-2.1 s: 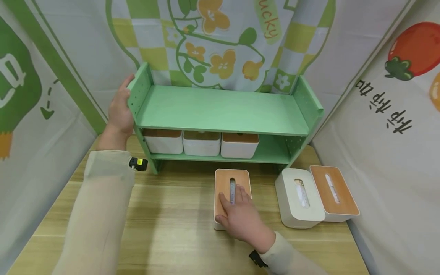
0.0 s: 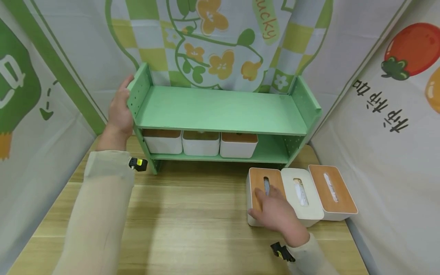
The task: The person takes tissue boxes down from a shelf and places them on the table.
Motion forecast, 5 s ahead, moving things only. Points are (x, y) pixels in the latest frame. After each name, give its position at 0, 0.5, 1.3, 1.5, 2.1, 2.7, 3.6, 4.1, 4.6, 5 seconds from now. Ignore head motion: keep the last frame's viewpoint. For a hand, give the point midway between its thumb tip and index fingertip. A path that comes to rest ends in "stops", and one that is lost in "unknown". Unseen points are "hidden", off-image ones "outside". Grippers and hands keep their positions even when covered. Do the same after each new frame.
left hand: (125, 83) (126, 83) (126, 82) (126, 83) (169, 120) (241, 148) (246, 152) (251, 147) (254, 150) (229, 149)
right hand: (248, 194) (301, 128) (309, 95) stops

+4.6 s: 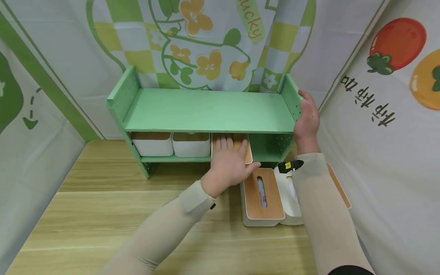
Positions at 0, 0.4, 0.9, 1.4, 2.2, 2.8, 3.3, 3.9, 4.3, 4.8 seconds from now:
wood-lidded tissue box with yellow pack: (231, 151) (232, 152) (231, 152) (231, 154) (231, 160) (215, 182) (197, 194) (177, 196) (172, 197) (173, 195)
left hand: (245, 150) (219, 149) (208, 155) (211, 156) (213, 165) (198, 189) (179, 200) (160, 201) (154, 197) (180, 198)

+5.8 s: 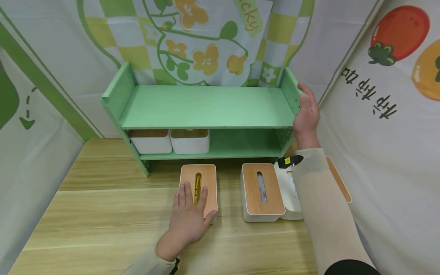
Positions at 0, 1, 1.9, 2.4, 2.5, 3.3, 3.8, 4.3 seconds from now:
wood-lidded tissue box with yellow pack: (198, 192) (221, 191) (226, 191) stops
left hand: (205, 197) (229, 196) (234, 197) unknown

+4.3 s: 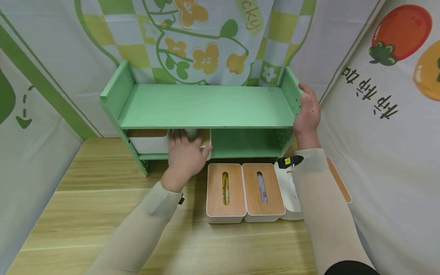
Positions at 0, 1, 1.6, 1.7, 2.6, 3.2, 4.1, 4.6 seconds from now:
pale-lidded tissue box with protruding tissue: (191, 143) (193, 148) (193, 149) (193, 149) (193, 150) (192, 152) (185, 163) (178, 177)
left hand: (201, 141) (205, 147) (186, 146) (178, 146) (171, 155) (172, 156) (163, 170) (156, 181)

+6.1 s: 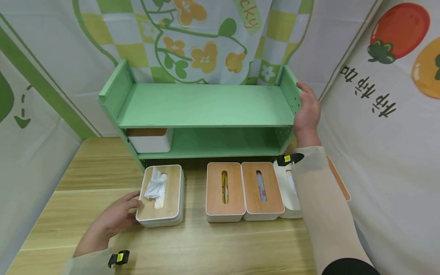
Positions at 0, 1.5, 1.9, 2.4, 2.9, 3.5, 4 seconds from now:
pale-lidded tissue box with protruding tissue: (161, 194) (184, 190) stops
left hand: (138, 195) (161, 191) (163, 192) (163, 193) (162, 183) (161, 141) (164, 135)

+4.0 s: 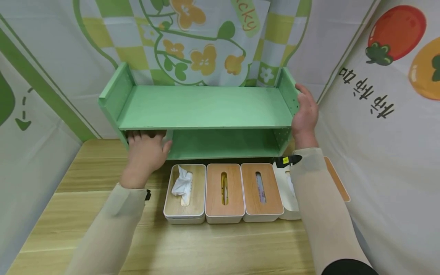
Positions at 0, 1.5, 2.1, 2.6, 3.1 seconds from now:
wood-lidded tissue box with white tissue: (148, 141) (160, 147) stops
left hand: (164, 137) (171, 146) (137, 148) (139, 152) (140, 150)

